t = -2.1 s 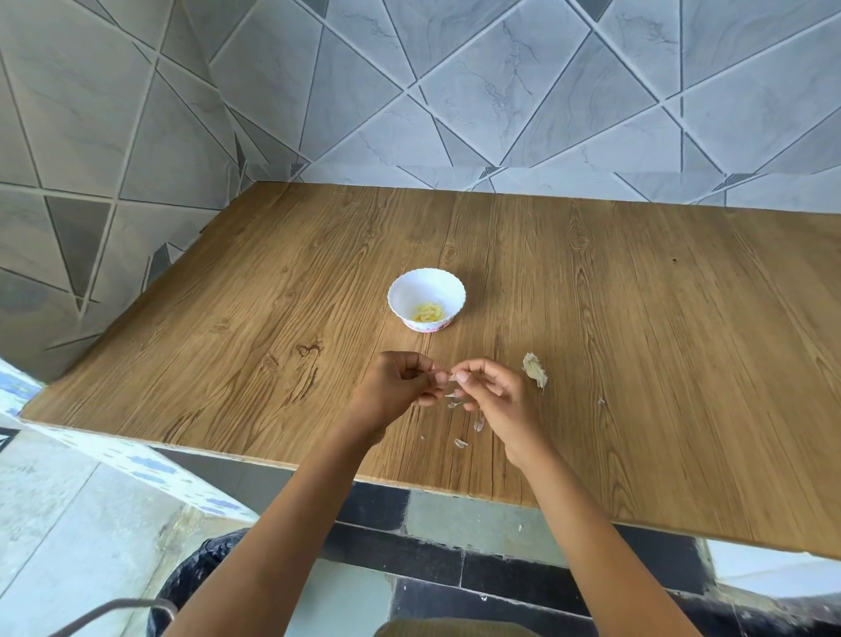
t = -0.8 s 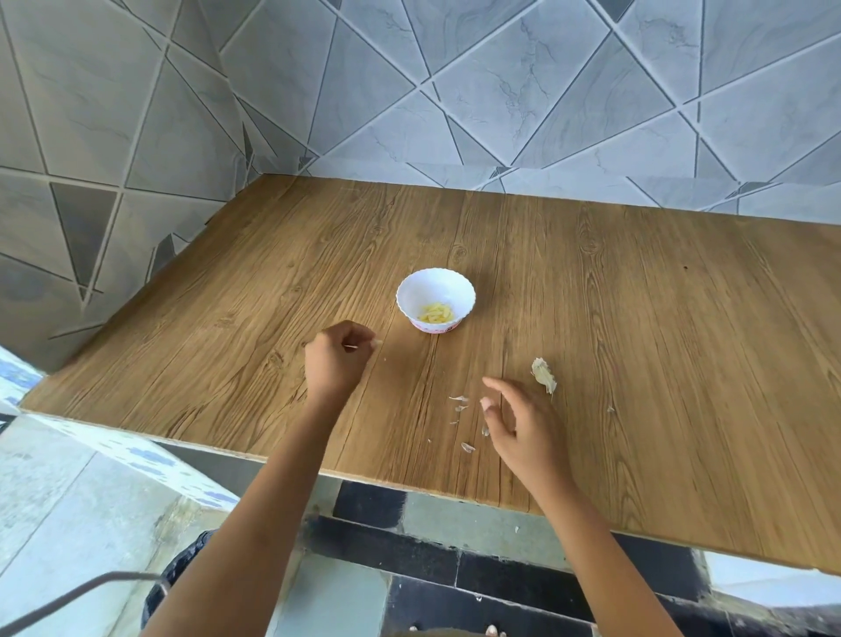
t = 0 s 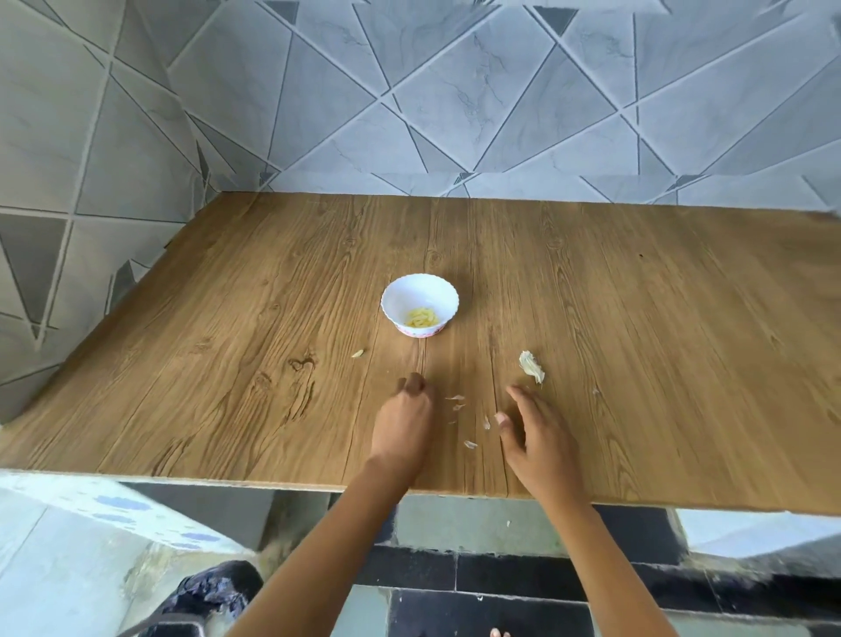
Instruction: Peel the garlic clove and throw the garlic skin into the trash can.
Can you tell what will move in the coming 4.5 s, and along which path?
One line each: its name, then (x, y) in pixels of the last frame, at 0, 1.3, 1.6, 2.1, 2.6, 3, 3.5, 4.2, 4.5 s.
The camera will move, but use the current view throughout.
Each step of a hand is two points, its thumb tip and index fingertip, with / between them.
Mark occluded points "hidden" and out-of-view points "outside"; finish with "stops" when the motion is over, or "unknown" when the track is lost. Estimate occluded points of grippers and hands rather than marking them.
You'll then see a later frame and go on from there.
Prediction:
bits of garlic skin: (457, 403) (476, 426) (475, 425) (482, 441) (500, 396) (557, 422) (593, 429) (642, 443) (612, 430)
left hand: (409, 399)/(428, 381) (429, 437)/(457, 417) (441, 432)/(453, 421) (484, 441)/(498, 426) (495, 401)/(507, 398) (555, 408)/(565, 407) (586, 395)/(595, 391) (597, 382)/(597, 387) (596, 416)/(612, 417)
right hand: (499, 417)/(509, 393) (527, 432)/(527, 412) (527, 432)/(527, 413) (531, 430)/(533, 408) (553, 396)/(531, 390) (555, 404)/(552, 399) (596, 403)/(580, 393) (649, 417)/(625, 404) (617, 404)/(596, 392)

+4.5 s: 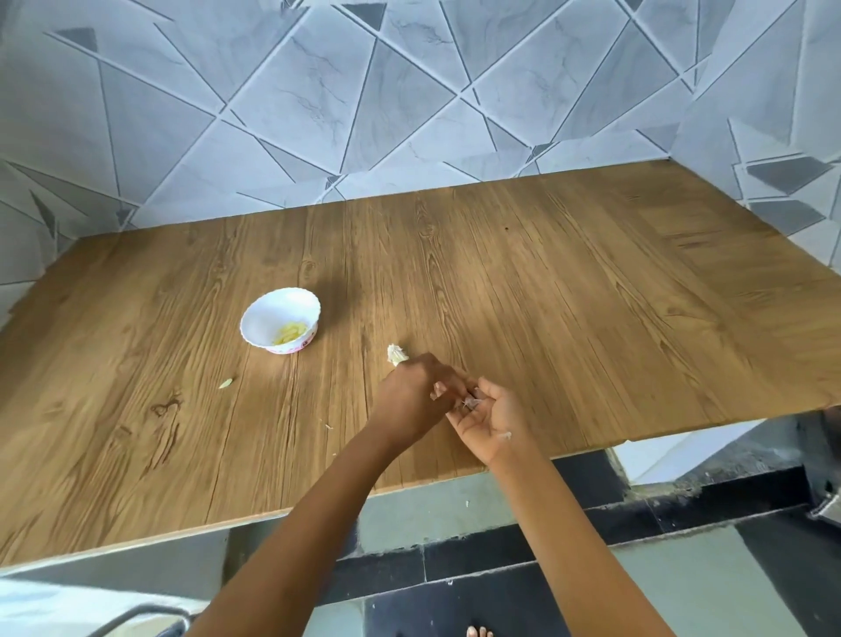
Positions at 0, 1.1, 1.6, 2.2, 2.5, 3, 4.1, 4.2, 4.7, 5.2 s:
bits of garlic skin: (470, 403) (411, 413) (409, 414) (400, 422) (402, 426) (393, 425) (387, 425) (402, 426) (421, 432) (392, 432)
left hand: (450, 394)/(464, 391) (296, 419)/(323, 407) (333, 433)/(342, 434) (377, 412)/(391, 407) (311, 429)/(327, 421) (325, 439)/(320, 439) (332, 418)/(348, 411) (346, 437)/(356, 435) (370, 447)/(362, 448) (371, 413)/(367, 405)
right hand: (472, 378)/(448, 372) (415, 389)/(385, 387) (413, 390)/(383, 389) (397, 397)/(374, 397) (400, 399)/(371, 401) (390, 396)/(359, 399) (385, 395)/(355, 397) (400, 395)/(370, 395) (419, 401)/(389, 399) (393, 401)/(364, 402)

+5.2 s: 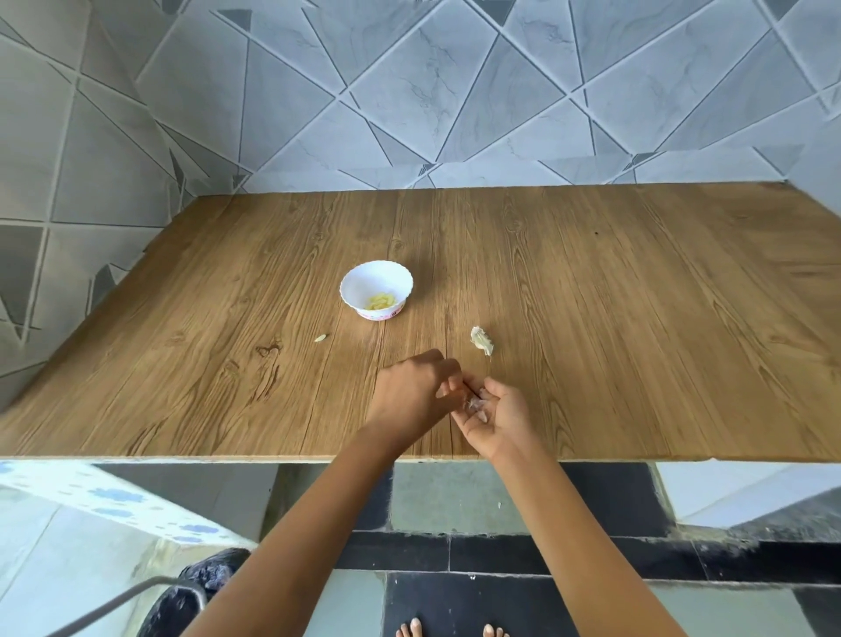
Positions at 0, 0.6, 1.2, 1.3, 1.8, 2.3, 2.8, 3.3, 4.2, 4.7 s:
bits of garlic skin: (476, 407) (338, 459) (75, 628) outside (160, 606) (213, 622) hidden hidden hidden hidden
left hand: (463, 385)/(458, 377) (234, 494)/(235, 469) outside outside outside/(117, 632) (159, 612)/(169, 594) (183, 626)/(197, 608) outside/(104, 630) (266, 417)/(266, 392) (317, 343)/(325, 341)
right hand: (480, 379)/(456, 374) (326, 431)/(295, 448) (51, 614)/outside (36, 619)/outside (152, 596)/(131, 620) (197, 597)/(196, 617) (198, 605)/(195, 619) (131, 598)/(139, 593) (340, 423)/(353, 395) (420, 377)/(433, 360)

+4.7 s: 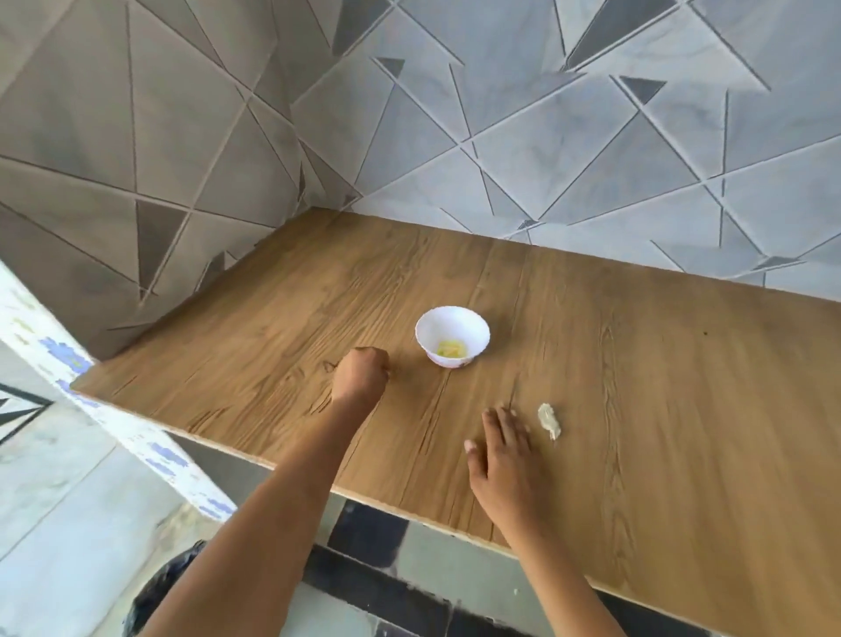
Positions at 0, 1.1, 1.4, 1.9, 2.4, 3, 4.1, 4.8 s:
partial garlic bulb: (549, 420) (547, 420) (566, 410) (558, 403) (553, 405) (555, 406) (516, 401) (516, 401)
larger garlic clove: hidden hidden hidden hidden hidden (544, 396) (516, 433) (485, 440)
left hand: (378, 373)/(385, 372) (545, 426)/(557, 426) (561, 405)/(566, 402) (551, 402)/(555, 397) (553, 410)/(549, 399) (542, 403)/(544, 396) (502, 429)/(503, 426) (483, 437)/(485, 435)
right hand: (473, 439)/(488, 422) (576, 462)/(604, 433) (576, 424)/(580, 405) (559, 404)/(561, 398) (553, 402)/(553, 402) (556, 400)/(553, 400) (524, 443)/(515, 436) (508, 449)/(514, 434)

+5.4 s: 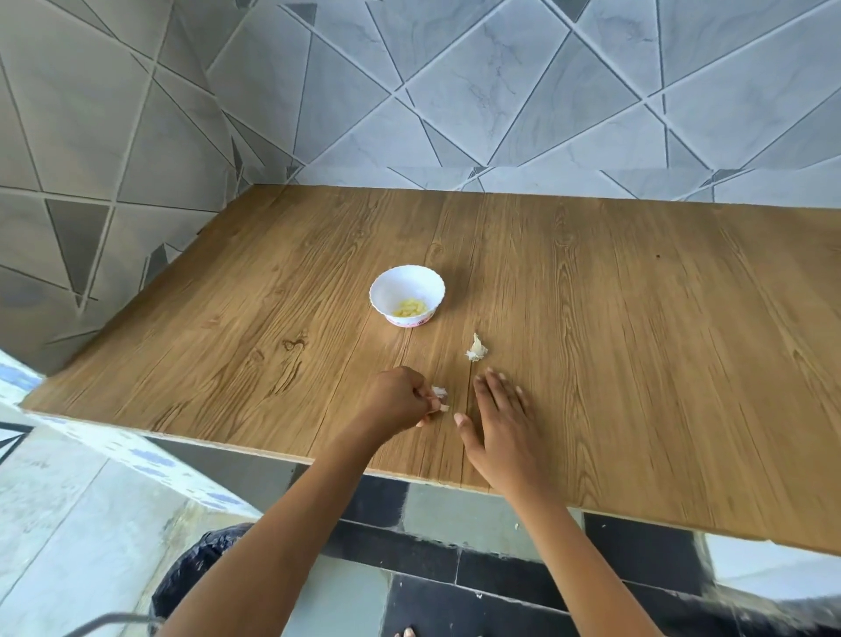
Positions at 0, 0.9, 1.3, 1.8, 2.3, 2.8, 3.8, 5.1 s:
larger garlic clove: (438, 406) (436, 395) (438, 391) (439, 390) (439, 389) (445, 384) (445, 382) (437, 381)
left hand: (432, 400)/(427, 404) (428, 394)/(431, 397) (424, 393)/(427, 397) (430, 390)/(433, 394) (428, 386)/(428, 394) (414, 379)/(405, 391) (430, 379)/(435, 374) (424, 377)/(430, 372)
right hand: (461, 406)/(479, 390) (434, 401)/(428, 410) (452, 396)/(447, 400) (445, 394)/(437, 403) (446, 396)/(437, 404) (452, 388)/(448, 394) (455, 377)/(455, 402) (444, 394)/(442, 388)

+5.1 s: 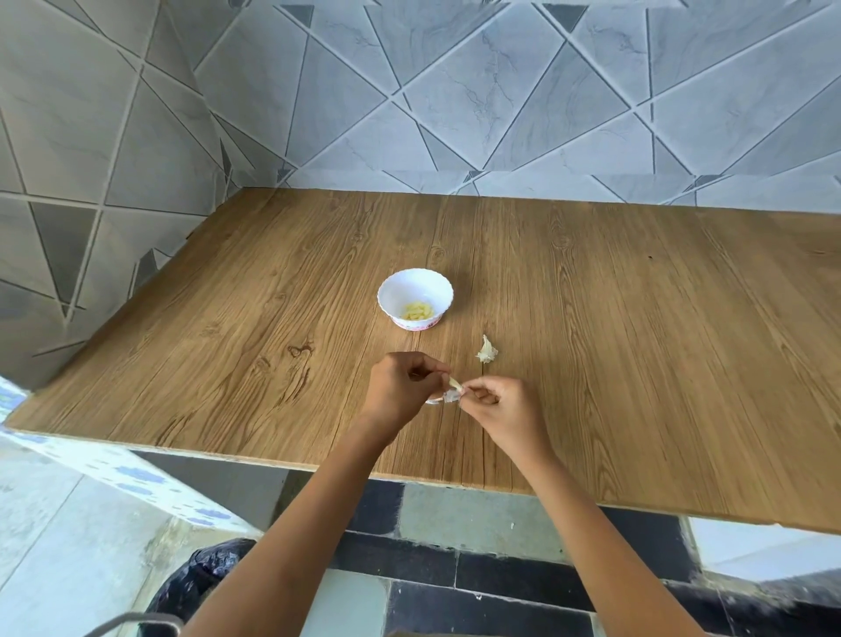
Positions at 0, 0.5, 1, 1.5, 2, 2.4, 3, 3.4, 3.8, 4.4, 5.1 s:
larger garlic clove: (455, 384) (456, 390) (449, 383) (456, 388) (381, 357) (381, 364) stops
bits of garlic skin: (445, 397) (445, 397) (445, 397) (445, 397) (445, 397) (445, 397) (482, 407) (498, 380) (517, 407) (516, 407) (527, 415)
left hand: (441, 380)/(448, 374) (443, 385)/(448, 382) (440, 386)/(443, 377) (445, 383)/(449, 379) (372, 358)/(375, 353) (412, 385)/(429, 379) (478, 404)/(484, 403) (486, 384)/(497, 381) (498, 391)/(515, 396) (489, 378)/(509, 381) (477, 388)/(488, 386)
right hand: (460, 396)/(458, 390) (461, 396)/(461, 399) (458, 394)/(468, 409) (462, 388)/(456, 403) (480, 411)/(490, 388) (495, 412)/(499, 384) (526, 398)/(518, 370) (516, 377)/(491, 371) (494, 393)/(510, 385) (507, 382)/(499, 376) (523, 391)/(508, 382)

